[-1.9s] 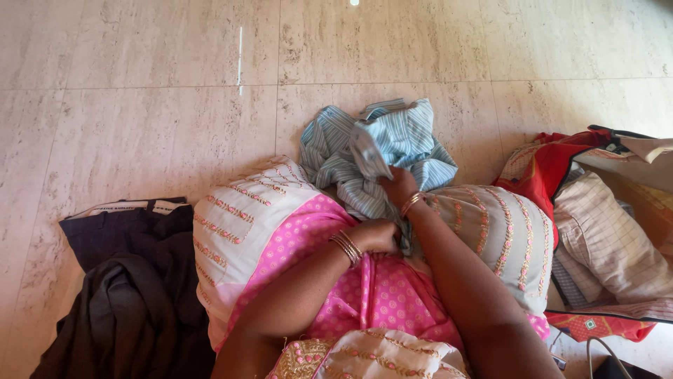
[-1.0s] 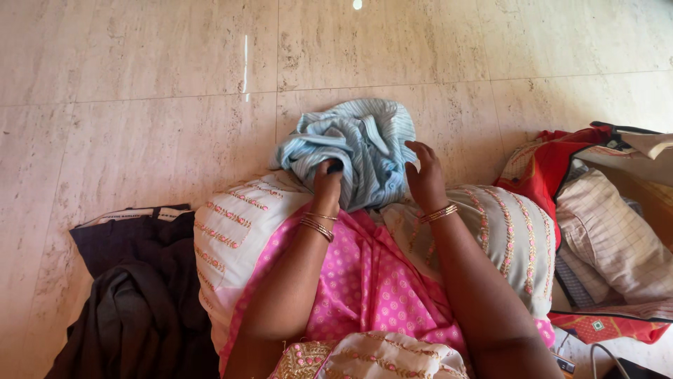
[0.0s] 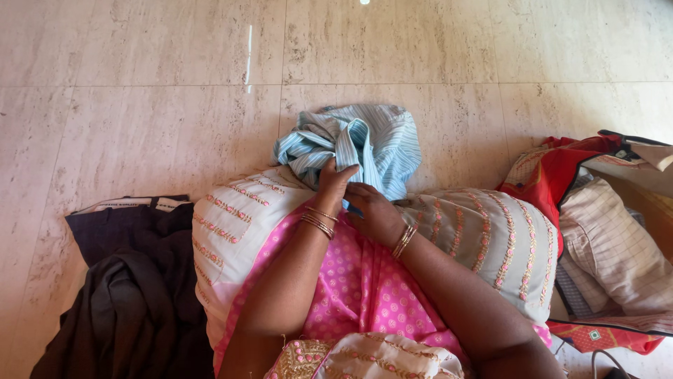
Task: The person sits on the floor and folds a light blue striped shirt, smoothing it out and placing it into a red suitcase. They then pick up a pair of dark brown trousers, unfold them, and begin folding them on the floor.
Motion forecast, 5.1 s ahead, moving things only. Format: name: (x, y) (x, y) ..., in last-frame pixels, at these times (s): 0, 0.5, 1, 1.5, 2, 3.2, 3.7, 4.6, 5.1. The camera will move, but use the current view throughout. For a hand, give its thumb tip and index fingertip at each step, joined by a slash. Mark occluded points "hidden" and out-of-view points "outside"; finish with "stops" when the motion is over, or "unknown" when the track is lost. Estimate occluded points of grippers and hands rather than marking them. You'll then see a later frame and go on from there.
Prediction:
left hand: (356, 166)/(352, 160) (383, 210)/(394, 209) (378, 192)/(384, 194) (378, 189)/(377, 153) (329, 166)/(328, 136) (362, 180)/(360, 145) (376, 179)/(374, 153) (332, 163)/(330, 135) (350, 174)/(349, 155)
right hand: (349, 217)/(342, 196) (400, 171)/(400, 149) (398, 172)/(389, 159) (392, 182)/(379, 165) (411, 162)/(404, 143) (409, 174)/(391, 151) (383, 185)/(365, 157) (414, 157)/(412, 127) (437, 159)/(430, 130)

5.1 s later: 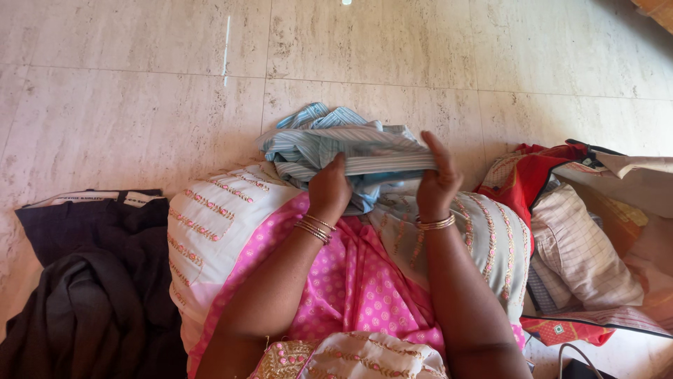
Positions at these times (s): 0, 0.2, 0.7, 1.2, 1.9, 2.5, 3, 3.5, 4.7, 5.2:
light blue striped shirt: (342, 151) (344, 150) (342, 149) (348, 148) (335, 147) (340, 152) (342, 149) (339, 154) (311, 191) (332, 172)
left hand: (343, 172)/(343, 154) (353, 181)/(352, 154) (336, 162)/(334, 139) (350, 174)/(348, 159) (347, 170)/(337, 144) (337, 171)/(340, 142) (342, 171)/(345, 149) (330, 171)/(327, 141) (257, 171)/(266, 153) (223, 166)/(232, 137)
right hand: (431, 165)/(428, 136) (425, 170)/(421, 137) (412, 169)/(408, 136) (435, 167)/(437, 136) (408, 168)/(400, 139) (419, 166)/(419, 134) (424, 168)/(417, 138) (412, 171)/(406, 142) (407, 174)/(403, 156) (506, 160)/(499, 156)

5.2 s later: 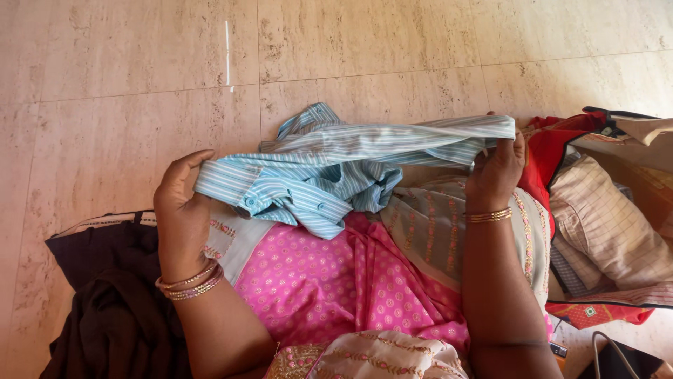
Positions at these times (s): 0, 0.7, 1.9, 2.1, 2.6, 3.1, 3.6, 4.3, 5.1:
light blue striped shirt: (321, 168) (277, 169) (393, 44) (297, 94) (313, 102) (317, 109) (302, 106) (291, 89) (328, 91)
left hand: (203, 184)/(205, 154) (184, 208)/(197, 185) outside (148, 152)/(149, 151) (297, 141)/(285, 127) (295, 194)/(291, 186) (214, 136)/(197, 130) (291, 169)/(277, 150) (254, 111)/(248, 117)
right hand: (506, 127)/(498, 124) (362, 191)/(364, 152) (623, 10)/(624, 0) (493, 98)/(486, 93) (431, 131)/(440, 116) (416, 171)/(430, 165) (437, 105)/(434, 106) (419, 78)/(420, 83) (470, 92)/(464, 98)

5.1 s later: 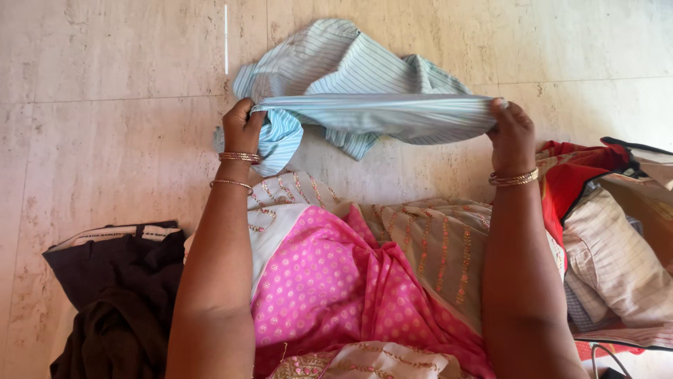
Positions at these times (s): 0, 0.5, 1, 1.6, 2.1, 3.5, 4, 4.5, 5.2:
light blue striped shirt: (347, 95) (387, 138) (412, 99) (415, 79) (356, 231) (317, 131) (211, 27) (345, 96) (342, 103)
left hand: (264, 110)/(256, 116) (289, 151)/(285, 140) (256, 21)/(263, 7) outside (268, 139)/(284, 134) (129, 100)/(162, 108) (53, 61)/(80, 46) (201, 223)/(192, 187) (288, 206)/(283, 194)
right hand: (499, 106)/(492, 111) (622, 157)/(633, 150) (641, 76)/(650, 70) outside (477, 143)/(471, 141) (626, 95)/(606, 100) (662, 58)/(644, 58) (501, 167)/(502, 157) (447, 168)/(465, 164)

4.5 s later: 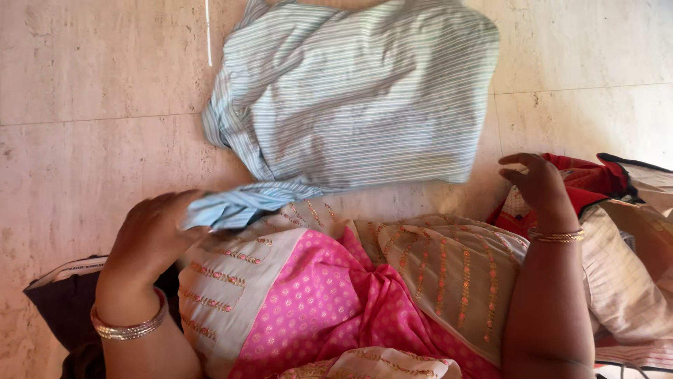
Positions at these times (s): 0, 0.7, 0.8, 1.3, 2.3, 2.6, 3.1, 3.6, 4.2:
light blue striped shirt: (352, 100) (348, 102) (348, 105) (361, 104) (369, 129) (366, 120) (352, 119) stops
left hand: (210, 223)/(201, 188) (293, 204)/(288, 192) (291, 202)/(289, 194) (289, 200)/(285, 184) (254, 179)/(261, 168) (280, 130)/(271, 111) (308, 193)/(301, 167) (310, 201)/(297, 186) (311, 199)/(298, 185)
right hand: (504, 172)/(506, 162) (450, 169)/(469, 165) (450, 165)/(460, 163) (490, 145)/(488, 138) (484, 184)/(500, 179) (512, 138)/(536, 131) (411, 171)/(424, 155) (499, 170)/(492, 160) (558, 133)/(552, 137)

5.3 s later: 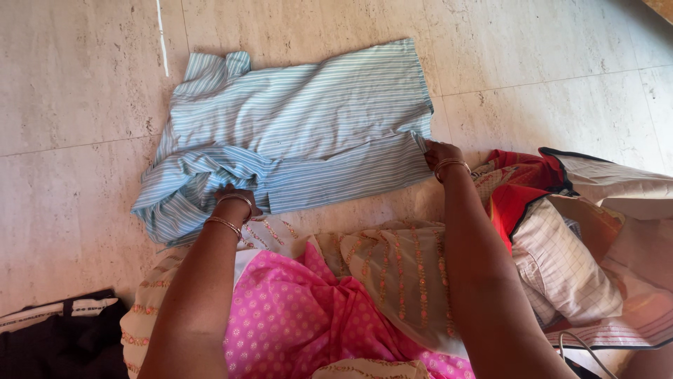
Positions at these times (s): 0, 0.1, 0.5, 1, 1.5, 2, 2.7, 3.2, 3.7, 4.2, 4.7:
left hand: (261, 215)/(247, 204) (261, 215)/(247, 204) (259, 214)/(246, 204) (261, 215)/(247, 205) (259, 215)/(245, 205) (259, 215)/(245, 204) (258, 213)/(244, 203) (259, 216)/(244, 208) (262, 228)/(245, 219) (266, 216)/(245, 217) (165, 206)/(137, 205)
right hand: (431, 136)/(430, 143) (434, 136)/(433, 139) (484, 126)/(478, 125) (424, 155)/(428, 167) (468, 124)/(472, 123) (441, 151)/(460, 143) (446, 141)/(444, 147) (451, 145)/(456, 153) (431, 159)/(438, 164) (444, 145)/(453, 141) (373, 176)/(374, 164)

